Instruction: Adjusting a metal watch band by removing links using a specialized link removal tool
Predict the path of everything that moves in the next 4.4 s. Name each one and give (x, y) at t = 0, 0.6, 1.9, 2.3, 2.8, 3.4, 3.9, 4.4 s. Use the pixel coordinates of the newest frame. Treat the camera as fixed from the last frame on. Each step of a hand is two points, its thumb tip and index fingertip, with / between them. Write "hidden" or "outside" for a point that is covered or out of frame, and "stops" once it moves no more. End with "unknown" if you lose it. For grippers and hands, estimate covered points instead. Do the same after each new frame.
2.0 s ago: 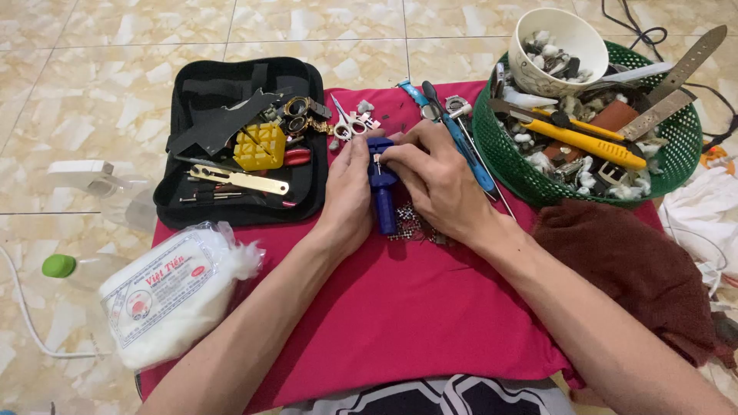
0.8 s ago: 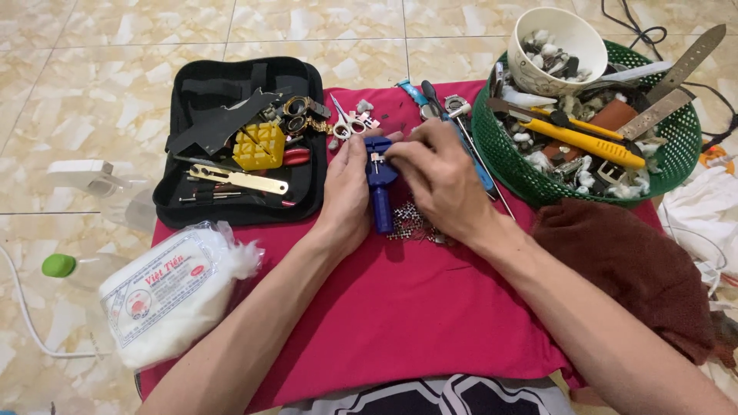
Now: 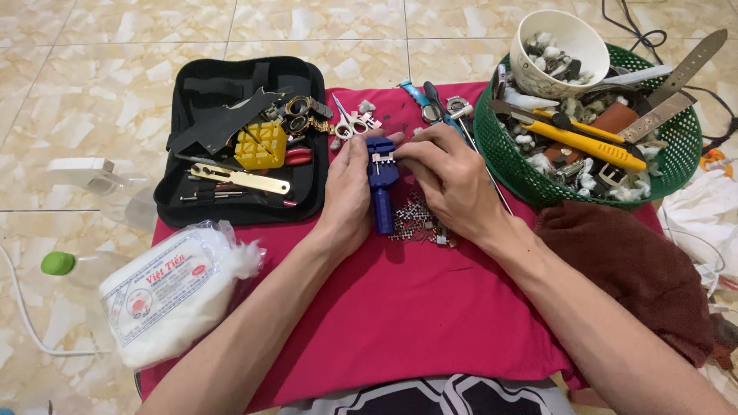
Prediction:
right hand: (408, 156)/(395, 154) (402, 157)/(386, 156) (399, 160)/(391, 161) (397, 162)/(389, 163) (396, 161)/(384, 165) (405, 154)/(396, 151) stops

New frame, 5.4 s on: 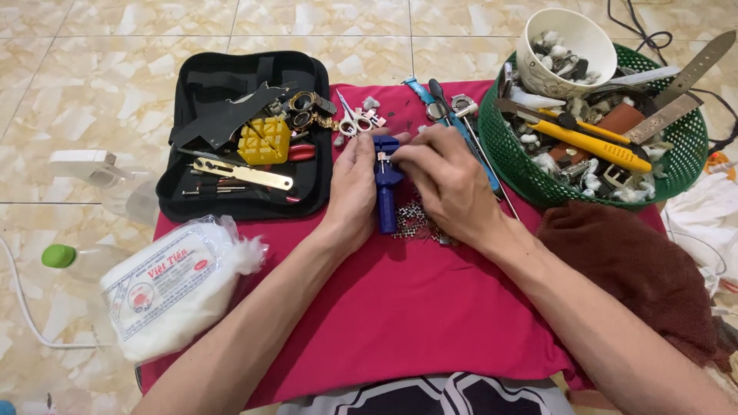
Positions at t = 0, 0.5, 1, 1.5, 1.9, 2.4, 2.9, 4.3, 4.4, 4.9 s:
blue link removal tool: (386, 182) (384, 179) (369, 171) (371, 171) stops
short silver watch band link piece: (384, 157) (384, 152) (363, 146) (364, 145) (366, 146) (369, 147) (369, 147) (372, 147) stops
metal tweezers: hidden hidden hidden (445, 156) (438, 142) (437, 139) (397, 156) (400, 152) (410, 147) (404, 151)
small gray cotton wad: hidden hidden (423, 130) (423, 130) (422, 130) (422, 130) (375, 147) (377, 143) (390, 137) (382, 142)
left hand: (364, 131)/(388, 129) (360, 133)/(384, 127) (333, 130)/(353, 122) (335, 129)/(352, 121) (338, 129)/(357, 120) (340, 129)/(361, 120) (342, 126)/(363, 118) (364, 140)/(361, 121) stops
right hand: (402, 160)/(393, 157) (411, 154)/(396, 152) (428, 143)/(416, 142) (444, 163)/(455, 153) (446, 146)/(450, 145) (447, 149)/(452, 145) (407, 165)/(406, 159) (412, 159)/(409, 156) (422, 155)/(421, 151) (413, 159)/(413, 157)

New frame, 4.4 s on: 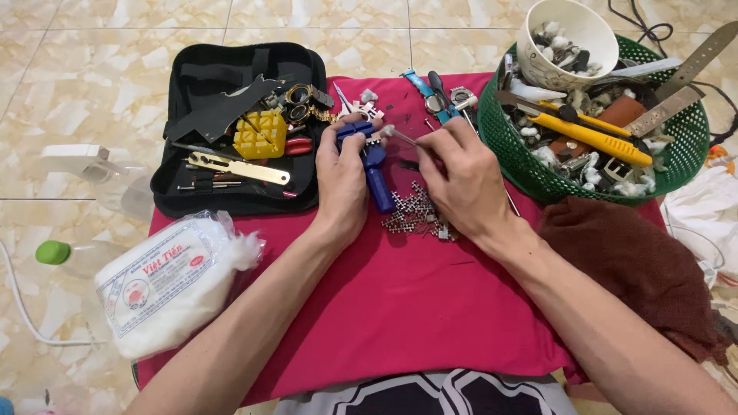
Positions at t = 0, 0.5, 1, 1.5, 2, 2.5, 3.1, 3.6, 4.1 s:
metal tweezers: (409, 141) (403, 145) (397, 151) (396, 150) (412, 141) (436, 136) (427, 136) (437, 133) (427, 132)
small gray cotton wad: (389, 130) (381, 135) (375, 140) (375, 140) (391, 131) (418, 123) stops
right hand: (421, 149)/(420, 145) (412, 153)/(412, 151) (406, 158)/(406, 155) (405, 158)/(405, 154) (422, 148)/(422, 144) (441, 141)/(447, 139) (431, 147)/(439, 147) (441, 143)/(451, 136) (412, 162)/(411, 154)

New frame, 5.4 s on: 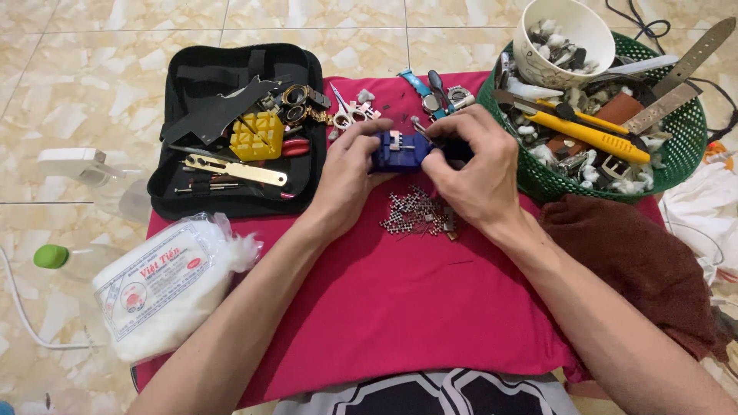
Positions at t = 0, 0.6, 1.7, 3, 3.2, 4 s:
left hand: (379, 141)/(390, 123) (383, 170)/(391, 137) (419, 168)/(395, 112) (423, 165)/(396, 127) (423, 164)/(395, 122) (417, 161)/(393, 132)
right hand: (436, 149)/(428, 134) (416, 145)/(411, 136) (448, 139)/(427, 132) (442, 119)/(435, 115) (444, 124)/(441, 115) (447, 127)/(438, 116)

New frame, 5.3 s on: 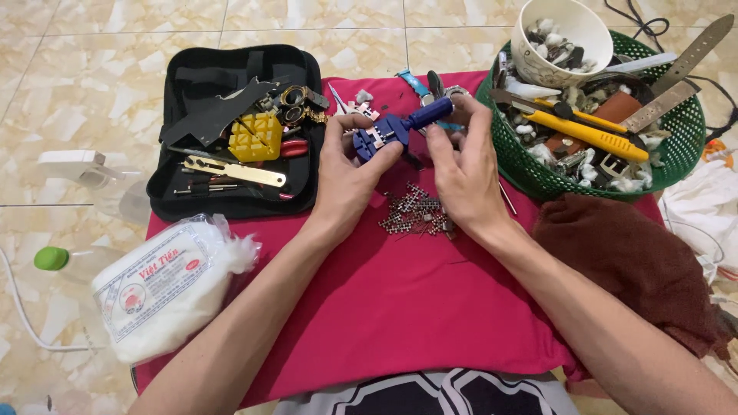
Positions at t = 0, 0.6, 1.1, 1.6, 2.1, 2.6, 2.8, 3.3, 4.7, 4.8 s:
blue link removal tool: (400, 127) (415, 139) (417, 139) (415, 140) (419, 141) (420, 142) (421, 141) (416, 143) stops
short silver watch band link piece: (376, 137) (388, 142) (389, 144) (390, 146) (396, 155) (397, 156) (398, 157) (393, 156) stops
left hand: (398, 145)/(370, 124) (403, 154)/(386, 130) (403, 156)/(388, 134) (402, 158)/(386, 136) (409, 171)/(393, 143) (408, 173)/(398, 145) (407, 173)/(397, 146) (403, 170)/(392, 147) stops
right hand: (436, 126)/(454, 97) (438, 117)/(442, 118) (442, 119)/(442, 109) (442, 129)/(442, 112) (449, 128)/(449, 112) (452, 127)/(454, 112) (452, 128)/(456, 112) (448, 131)/(448, 114) (442, 117)/(447, 116) (443, 115)/(446, 118)

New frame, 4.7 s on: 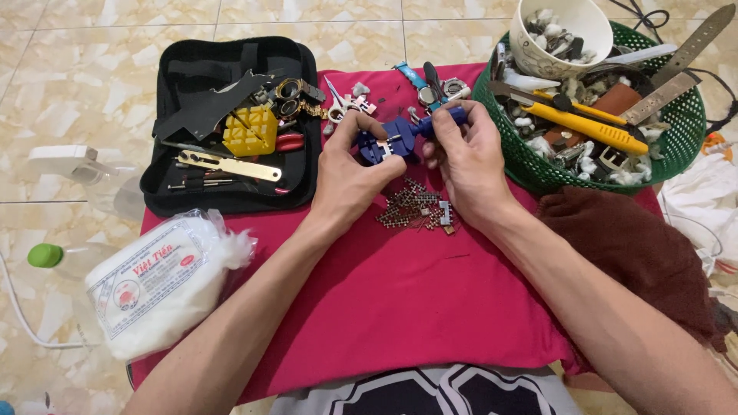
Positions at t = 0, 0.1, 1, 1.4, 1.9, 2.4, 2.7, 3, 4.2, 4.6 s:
left hand: (395, 163)/(386, 140) (394, 162)/(385, 138) (408, 159)/(382, 139) (413, 159)/(387, 139) (415, 160)/(388, 138) (409, 160)/(387, 141) (414, 160)/(391, 139) (414, 158)/(391, 136) (417, 166)/(387, 119) (416, 164)/(387, 123)
right hand: (439, 109)/(444, 109) (440, 108)/(443, 111) (439, 114)/(439, 99) (440, 111)/(441, 90) (448, 105)/(448, 108) (443, 109)/(445, 101) (445, 106)/(449, 102) (445, 103)/(450, 103) (438, 106)/(441, 98) (439, 112)/(442, 99)

